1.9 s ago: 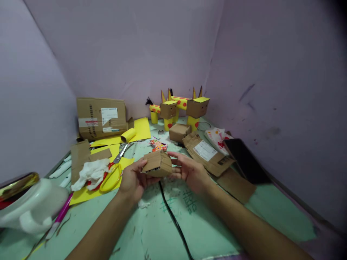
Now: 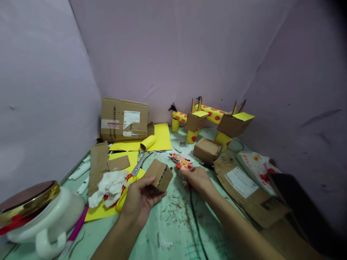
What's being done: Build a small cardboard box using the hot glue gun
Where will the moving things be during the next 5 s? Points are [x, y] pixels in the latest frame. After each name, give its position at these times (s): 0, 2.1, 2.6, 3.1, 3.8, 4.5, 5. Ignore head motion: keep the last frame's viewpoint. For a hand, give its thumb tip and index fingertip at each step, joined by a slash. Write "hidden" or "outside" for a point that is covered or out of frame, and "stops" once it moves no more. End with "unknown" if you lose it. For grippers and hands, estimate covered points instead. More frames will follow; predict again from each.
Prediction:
small cardboard box: [159, 176] [166, 180] [166, 180] [166, 180] [166, 181] [167, 181] [169, 182]
floral hot glue gun: [182, 163] hidden hidden hidden [209, 196] [210, 193] [205, 178]
left hand: [154, 178]/[156, 170] [166, 184]/[159, 173] [166, 185]/[160, 174] [167, 184]/[160, 173] [166, 184]/[159, 173] [167, 186]/[163, 175] [167, 185]/[165, 180]

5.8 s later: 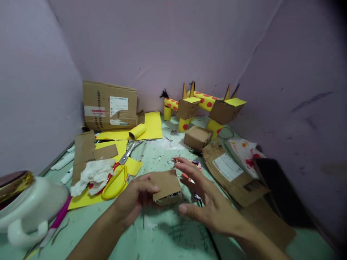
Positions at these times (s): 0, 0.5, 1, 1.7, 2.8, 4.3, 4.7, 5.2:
small cardboard box: [166, 187] [170, 191] [170, 192] [171, 192] [177, 190] [174, 193] [176, 195] [176, 195]
left hand: [161, 188]/[167, 176] [165, 191]/[172, 181] [166, 193]/[172, 183] [168, 194]/[174, 184] [172, 194]/[172, 178] [170, 191]/[172, 181] [170, 187]/[175, 178] [172, 188]/[175, 177]
right hand: [178, 207]/[177, 168] [180, 204]/[177, 188] [179, 205]/[176, 191] [179, 204]/[176, 191] [184, 204]/[185, 193] [182, 203]/[181, 189] [183, 199]/[182, 186] [184, 199]/[183, 186]

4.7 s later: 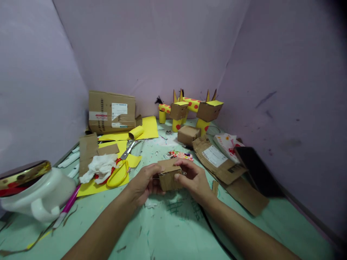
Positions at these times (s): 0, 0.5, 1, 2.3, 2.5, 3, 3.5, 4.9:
small cardboard box: [170, 175] [170, 176] [170, 176] [176, 169] [174, 170] [174, 170] [173, 174] [176, 168]
left hand: [165, 168]/[169, 165] [167, 169]/[170, 165] [166, 168]/[171, 165] [142, 152]/[139, 159] [147, 153]/[138, 168] [168, 178]/[163, 156] [169, 178]/[170, 166] [143, 153]/[140, 162]
right hand: [176, 176]/[175, 167] [177, 177]/[176, 167] [175, 176]/[174, 167] [188, 163]/[186, 157] [187, 164]/[186, 158] [181, 167]/[179, 160] [176, 168]/[178, 162] [181, 164]/[182, 159]

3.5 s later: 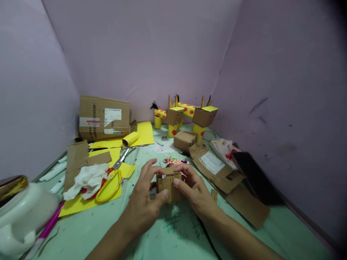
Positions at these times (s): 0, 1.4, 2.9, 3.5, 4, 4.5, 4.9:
small cardboard box: [170, 186] [173, 178] [167, 188] stops
left hand: [165, 190]/[166, 176] [137, 163]/[133, 174] [166, 192]/[162, 181] [164, 192]/[165, 184] [165, 194]/[165, 184] [165, 194]/[165, 184] [165, 188]/[164, 180]
right hand: [173, 179]/[175, 172] [178, 174]/[179, 168] [172, 187]/[175, 178] [171, 188]/[173, 180] [171, 189]/[174, 181] [171, 188]/[175, 181] [173, 184]/[177, 177]

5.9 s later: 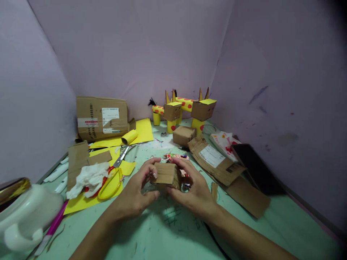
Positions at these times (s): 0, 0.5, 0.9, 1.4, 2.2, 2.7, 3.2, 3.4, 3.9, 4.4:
small cardboard box: [167, 177] [162, 185] [161, 174] [165, 178] [166, 178] [166, 179] [167, 179] [167, 180] [167, 178] [168, 176]
left hand: [162, 192]/[154, 179] [160, 182]/[159, 170] [164, 182]/[153, 159] [165, 183]/[156, 160] [166, 184]/[145, 153] [164, 184]/[148, 153] [165, 183]/[147, 153] [162, 180]/[148, 153] [167, 185]/[150, 154] [165, 183]/[152, 154]
right hand: [168, 188]/[170, 160] [169, 200]/[161, 170] [165, 192]/[167, 157] [169, 187]/[169, 162] [173, 182]/[170, 161] [172, 184]/[170, 162] [174, 180]/[169, 161] [173, 178]/[168, 163] [174, 179]/[166, 164] [175, 176]/[168, 165]

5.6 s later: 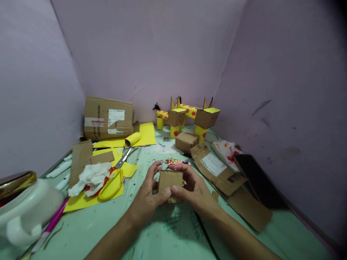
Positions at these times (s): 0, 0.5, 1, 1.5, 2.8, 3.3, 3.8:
small cardboard box: [170, 185] [172, 189] [172, 191] [173, 191] [152, 171] [153, 174] [150, 172]
left hand: [172, 187]/[161, 164] [174, 191]/[166, 175] [175, 194]/[166, 177] [176, 193]/[167, 177] [155, 170]/[141, 163] [154, 170]/[141, 167] [150, 173]/[141, 169]
right hand: [170, 188]/[173, 170] [172, 194]/[173, 176] [172, 197]/[176, 179] [173, 196]/[178, 179] [201, 186]/[201, 192] unknown

